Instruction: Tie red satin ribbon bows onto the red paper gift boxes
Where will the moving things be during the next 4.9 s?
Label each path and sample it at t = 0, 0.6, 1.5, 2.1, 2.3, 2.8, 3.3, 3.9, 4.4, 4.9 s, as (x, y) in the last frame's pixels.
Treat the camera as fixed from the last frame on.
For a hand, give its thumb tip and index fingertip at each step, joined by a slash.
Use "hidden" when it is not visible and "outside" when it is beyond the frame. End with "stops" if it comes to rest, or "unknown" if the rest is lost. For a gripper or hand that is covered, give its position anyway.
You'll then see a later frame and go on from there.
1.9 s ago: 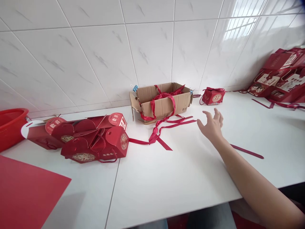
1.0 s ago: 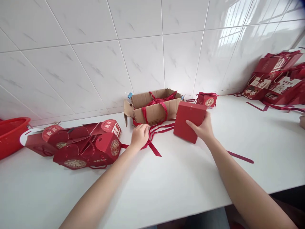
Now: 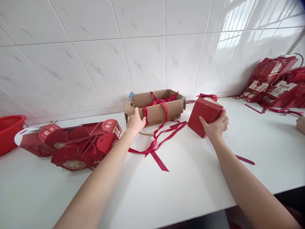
plain red paper gift box: (204, 117) (205, 117) (195, 110) stops
bunch of red satin ribbons: hidden hidden hidden hidden hidden hidden (160, 109) (173, 87) (175, 93) (177, 102)
dark red handle strap with flower end: hidden hidden hidden hidden hidden hidden hidden (179, 80) (182, 95) (186, 116)
left hand: (145, 117)/(138, 109) (151, 138)/(150, 136) (149, 139)/(148, 137) stops
right hand: (200, 118)/(224, 109) (199, 118)/(227, 110) (162, 110)/(158, 105) (177, 103)/(177, 100) (164, 108)/(160, 109) (159, 117)/(156, 114) (165, 109)/(162, 109) (181, 84)/(180, 81) unknown

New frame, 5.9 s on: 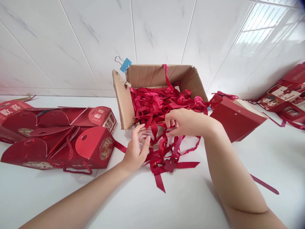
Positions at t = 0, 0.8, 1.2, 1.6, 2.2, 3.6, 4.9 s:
cardboard box of red ribbons: (160, 99) (154, 103) stops
bunch of red satin ribbons: (164, 153) (164, 153) (156, 152) (156, 149) (159, 150) (165, 144) (166, 144)
dark red handle strap with flower end: (181, 165) (181, 165) (164, 149) (159, 151) (158, 150) (162, 159) (161, 159)
tan handle strap: (155, 146) (144, 134) (123, 145) (132, 144) stops
left hand: (149, 138)/(145, 126) (144, 138)/(145, 137) (146, 142)/(146, 143) (150, 145)/(151, 145) (153, 147)/(153, 147) (162, 154)/(162, 155) (163, 154)/(164, 147)
right hand: (168, 134)/(169, 128) (173, 139)/(170, 138) (165, 153)/(168, 147) (162, 151)/(163, 145) (171, 144)/(169, 142) (165, 160)/(163, 155) (167, 156)/(168, 158)

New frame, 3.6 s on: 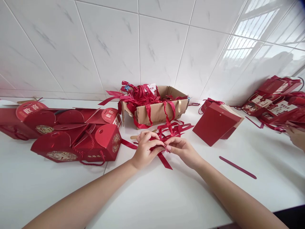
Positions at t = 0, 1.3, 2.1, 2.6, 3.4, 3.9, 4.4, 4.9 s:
dark red handle strap with flower end: (165, 146) (164, 146) (166, 147) (167, 148) (167, 146) (191, 129) (181, 137) (183, 138)
white illustrated wedding card: (151, 89) (151, 89) (151, 89) (151, 89) (151, 89) (151, 89) (155, 87) (156, 74)
left hand: (164, 145)/(164, 147) (166, 144)/(166, 140) (168, 151)/(167, 148) (169, 150)/(165, 148) (167, 146)/(164, 145) (163, 137)/(162, 135) (156, 90)/(157, 85) (161, 69)/(155, 68)
right hand: (167, 148)/(165, 145) (169, 145)/(169, 147) (168, 146)/(168, 149) (169, 147)/(169, 149) (166, 149)/(166, 145) (200, 122)/(202, 123) (182, 128)/(183, 129) (183, 127)/(183, 129)

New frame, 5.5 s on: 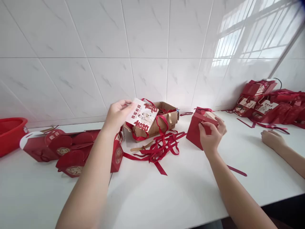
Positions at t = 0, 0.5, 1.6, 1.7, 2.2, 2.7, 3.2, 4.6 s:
plain red paper gift box: (198, 130) (197, 130) (165, 146) (165, 146) (164, 148) (164, 149) (165, 149) (165, 152)
dark red handle strap with flower end: (203, 132) (202, 134) (171, 147) (170, 147) (170, 148) (170, 150) (169, 150) (182, 142)
white illustrated wedding card: (142, 114) (139, 127) (128, 120) (130, 121) (167, 125) (167, 128) (158, 121) (168, 147)
left hand: (137, 105)/(135, 104) (139, 119)/(141, 113) (127, 123)/(129, 100) (129, 126)/(130, 101) (162, 140)/(162, 116) (162, 139)/(165, 121) (155, 129)/(156, 114) (169, 140)/(170, 139)
right hand: (199, 125)/(201, 125) (202, 126)/(204, 125) (176, 140)/(176, 140) (176, 141)/(176, 141) (175, 141)/(175, 141) (175, 142)/(176, 143) (175, 142)/(175, 143) (178, 143)/(177, 143)

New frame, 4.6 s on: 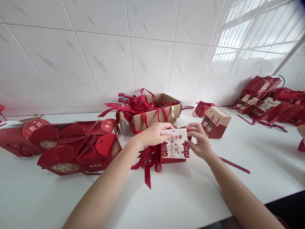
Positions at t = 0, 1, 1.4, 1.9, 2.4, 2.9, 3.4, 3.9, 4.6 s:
plain red paper gift box: (173, 149) (178, 148) (178, 148) (177, 149) (177, 149) (177, 149) (180, 150) (177, 152) (173, 156)
dark red handle strap with flower end: (189, 138) (191, 142) (191, 143) (178, 145) (183, 146) (185, 152) (180, 136) (173, 139) (176, 142)
white illustrated wedding card: (174, 144) (179, 140) (179, 141) (178, 141) (177, 142) (178, 143) (182, 143) (178, 149) (173, 155)
left hand: (176, 136)/(176, 134) (184, 136)/(181, 136) (185, 136)/(182, 137) (182, 137)/(180, 137) (180, 140)/(180, 139) (182, 151)/(182, 143) (181, 142)/(176, 132) (164, 134)/(160, 139) (170, 136)/(186, 132)
right hand: (185, 139)/(184, 139) (195, 139)/(193, 140) (195, 140)/(194, 141) (186, 138)/(187, 138) (185, 137)/(184, 138) (186, 139)/(190, 140) (187, 136)/(195, 139) (184, 145)/(191, 147) (182, 158)/(187, 158)

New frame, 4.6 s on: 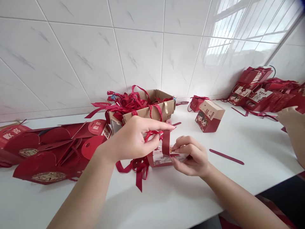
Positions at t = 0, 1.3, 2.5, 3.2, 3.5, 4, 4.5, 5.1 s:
plain red paper gift box: (163, 156) (169, 155) stops
dark red handle strap with flower end: (166, 142) (166, 148) (165, 148) (163, 146) (163, 146) (169, 135) (168, 135) (166, 131)
white illustrated wedding card: (163, 155) (175, 152) (174, 152) (174, 152) (175, 152) (170, 149) stops
left hand: (159, 135)/(175, 130) (161, 149)/(175, 148) (166, 148)/(171, 147) (169, 152)/(172, 143) (173, 153)/(171, 149) (173, 138)/(174, 142) (171, 136)/(171, 138) (171, 134)/(171, 131)
right hand: (173, 157)/(178, 158) (174, 149)/(178, 149) (171, 150)/(172, 147) (171, 152)/(174, 149) (172, 151)/(174, 148) (172, 143)/(174, 141) (172, 142)/(172, 140) (172, 139)/(173, 135)

